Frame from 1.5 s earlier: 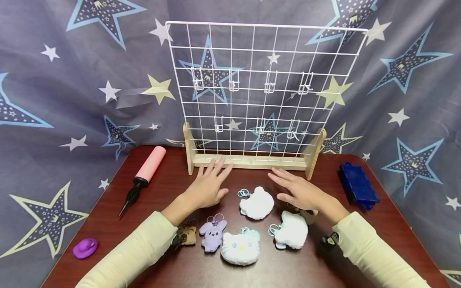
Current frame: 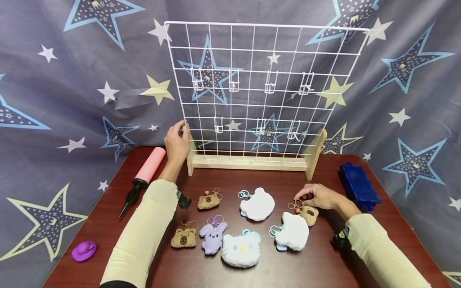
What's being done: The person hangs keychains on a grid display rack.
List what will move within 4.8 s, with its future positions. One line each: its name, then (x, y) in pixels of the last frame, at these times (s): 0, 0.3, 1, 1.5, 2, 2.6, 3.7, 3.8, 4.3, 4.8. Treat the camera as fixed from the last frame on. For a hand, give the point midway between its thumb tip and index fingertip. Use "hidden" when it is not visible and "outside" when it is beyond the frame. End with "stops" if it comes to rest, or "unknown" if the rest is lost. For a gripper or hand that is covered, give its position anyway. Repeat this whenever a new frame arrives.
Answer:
brown capybara plush keychain: (309, 214) (309, 214) (310, 214) (310, 212) (308, 195) (307, 159) (301, 116) stops
right hand: (294, 202) (294, 202) (300, 202) (300, 193) (306, 176) (310, 140) (309, 93) (308, 94) (309, 107) (305, 132)

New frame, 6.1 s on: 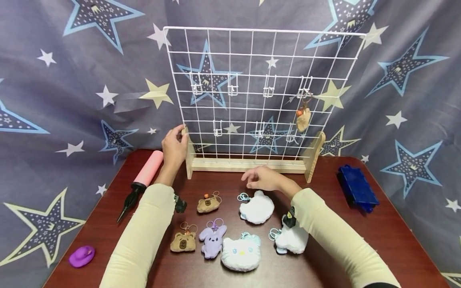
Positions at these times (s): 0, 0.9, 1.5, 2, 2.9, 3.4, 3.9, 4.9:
white cat plush keychain: (257, 208) (257, 208) (257, 210) (258, 209) (255, 181) (262, 156) (266, 135) (267, 124)
right hand: (241, 183) (239, 196) (245, 193) (248, 185) (254, 157) (262, 131) (267, 107) (270, 95)

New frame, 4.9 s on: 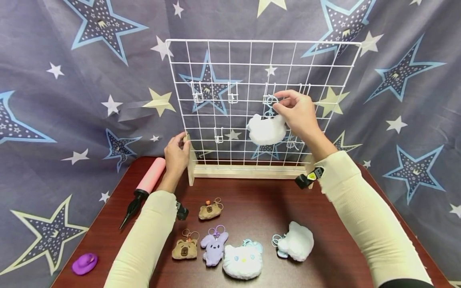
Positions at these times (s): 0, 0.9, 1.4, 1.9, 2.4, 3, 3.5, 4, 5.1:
brown capybara plush keychain: (210, 211) (210, 211) (210, 211) (210, 211) (210, 211) (210, 211) (209, 211) (208, 212) (234, 203)
right hand: (269, 101) (264, 115) (240, 146) (224, 175) (220, 198) (216, 205) (216, 205) (219, 204) (227, 189)

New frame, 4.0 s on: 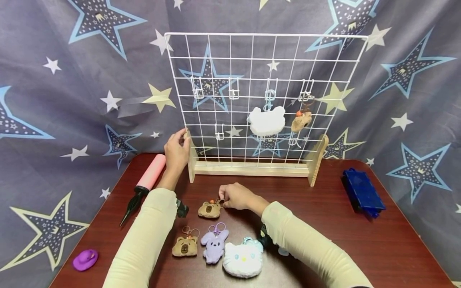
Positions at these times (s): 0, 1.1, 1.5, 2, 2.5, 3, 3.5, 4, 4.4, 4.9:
brown capybara plush keychain: (209, 210) (234, 201) (235, 192) (239, 178) (237, 162) (235, 148) (235, 130) (235, 122) stops
right hand: (220, 202) (228, 187) (233, 177) (236, 162) (234, 145) (231, 130) (230, 110) (230, 100) stops

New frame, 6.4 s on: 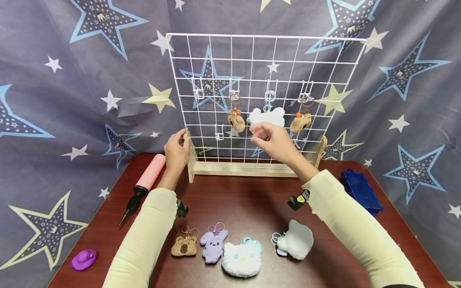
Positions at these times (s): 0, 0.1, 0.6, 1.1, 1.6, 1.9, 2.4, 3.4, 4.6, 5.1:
white cat plush keychain: (296, 240) (296, 240) (296, 240) (296, 240) (296, 240) (296, 240) (296, 240) (296, 244) (278, 230) (253, 208)
right hand: (246, 135) (248, 140) (255, 166) (261, 191) (266, 213) (268, 224) (270, 234) (273, 228) (265, 206) (257, 193)

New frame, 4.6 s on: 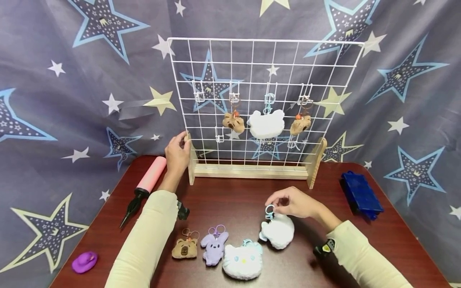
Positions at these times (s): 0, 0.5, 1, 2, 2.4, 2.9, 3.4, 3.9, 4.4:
white cat plush keychain: (278, 231) (254, 210) (249, 186) (233, 154) (219, 146) (203, 134) (201, 127) (199, 127) (197, 123)
right hand: (265, 208) (257, 195) (252, 168) (227, 129) (213, 119) (197, 107) (196, 101) (197, 100) (206, 107)

